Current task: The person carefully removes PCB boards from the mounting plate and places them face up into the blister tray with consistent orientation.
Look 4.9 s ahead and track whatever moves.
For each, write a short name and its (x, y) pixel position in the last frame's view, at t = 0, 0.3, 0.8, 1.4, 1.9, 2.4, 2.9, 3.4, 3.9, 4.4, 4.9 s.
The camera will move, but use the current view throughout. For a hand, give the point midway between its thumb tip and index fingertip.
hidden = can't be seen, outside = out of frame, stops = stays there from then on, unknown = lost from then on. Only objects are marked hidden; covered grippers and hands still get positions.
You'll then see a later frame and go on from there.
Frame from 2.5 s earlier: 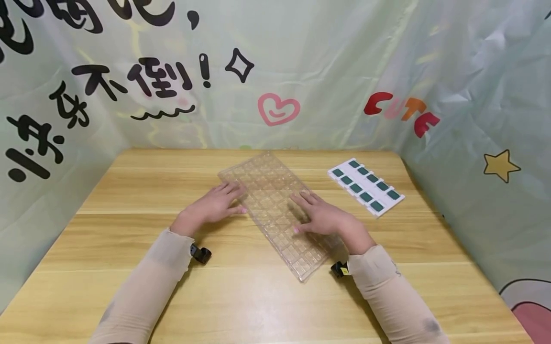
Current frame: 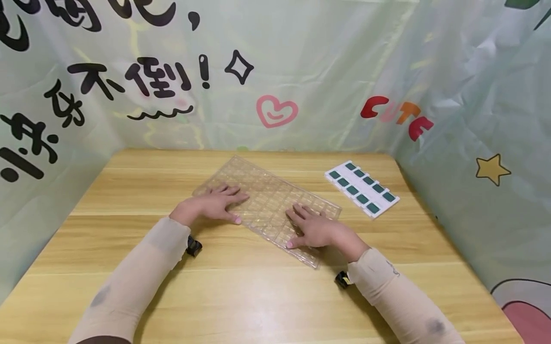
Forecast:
clear plastic blister tray: (266, 206) (264, 205) hidden hidden (247, 202) (245, 199) (235, 198) (224, 197) (212, 196) (208, 197) (205, 198)

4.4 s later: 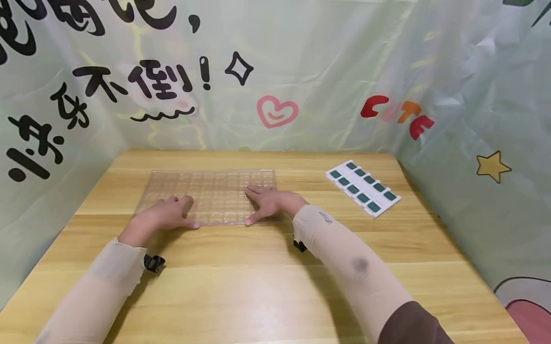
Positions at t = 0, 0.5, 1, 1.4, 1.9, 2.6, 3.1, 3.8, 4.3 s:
left hand: (199, 213) (219, 204) (236, 205) stops

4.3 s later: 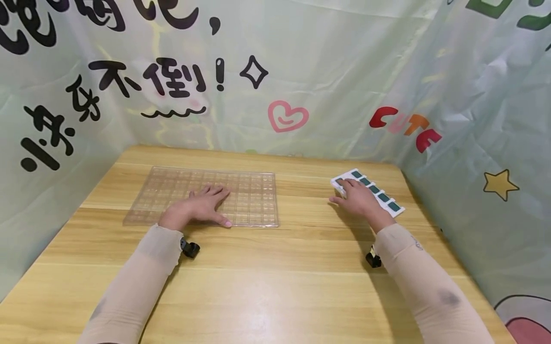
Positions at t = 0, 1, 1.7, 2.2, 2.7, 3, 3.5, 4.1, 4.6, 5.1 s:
white mounting plate: (368, 196) (368, 196) (369, 197) (366, 196) (360, 195) (357, 195) (349, 195) (340, 197) (335, 198) (331, 198)
small green PCB board: (393, 206) (394, 206) (395, 206) (393, 204) (388, 202) (385, 201) (377, 200) (368, 200) (363, 199) (359, 199)
right hand: (341, 189) (358, 193) (360, 193) (356, 193) (351, 194) (348, 194) (341, 196) (332, 200) (328, 203) unknown

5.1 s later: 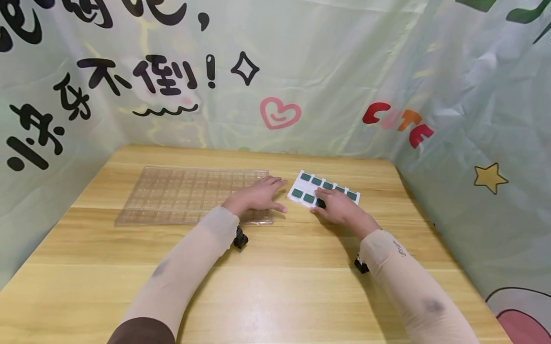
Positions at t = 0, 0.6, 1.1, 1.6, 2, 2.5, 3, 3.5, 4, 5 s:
white mounting plate: (324, 195) (319, 196) (317, 197) (315, 198) (313, 200) (309, 203) (306, 208) (302, 213) (299, 218) (301, 218)
small green PCB board: (352, 195) (347, 195) (344, 195) (341, 195) (339, 196) (334, 195) (330, 197) (327, 200) (325, 204) (326, 205)
left hand: (292, 196) (304, 199) (310, 202) (308, 202) (306, 205) (301, 208) (297, 214) (293, 221) (289, 228) (246, 210)

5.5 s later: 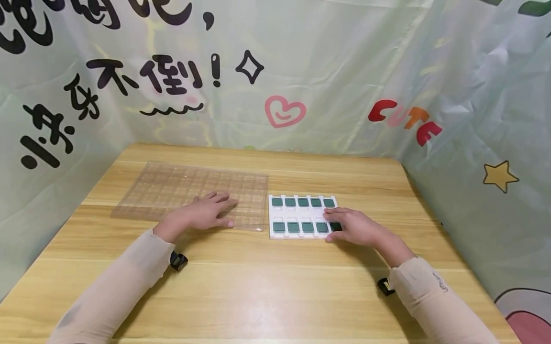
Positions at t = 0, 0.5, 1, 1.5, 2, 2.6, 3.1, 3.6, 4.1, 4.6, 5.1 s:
clear plastic blister tray: (198, 200) (194, 207) (188, 215) stops

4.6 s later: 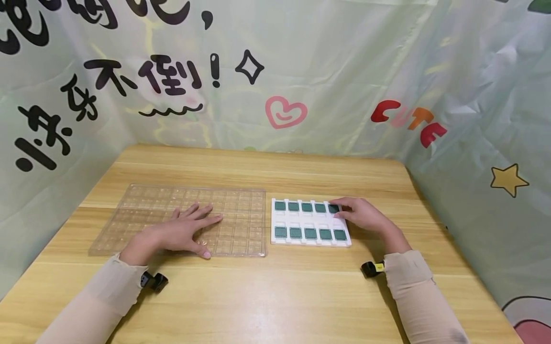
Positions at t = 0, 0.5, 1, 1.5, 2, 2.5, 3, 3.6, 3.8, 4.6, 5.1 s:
small green PCB board: (334, 208) (334, 208) (334, 208) (336, 205) (327, 202) (309, 198) (291, 194) (273, 188) (267, 187) (258, 189) (255, 194)
right hand: (337, 209) (336, 209) (336, 208) (338, 207) (330, 203) (310, 201) (292, 197) (274, 191) (268, 190) (259, 190) (256, 196)

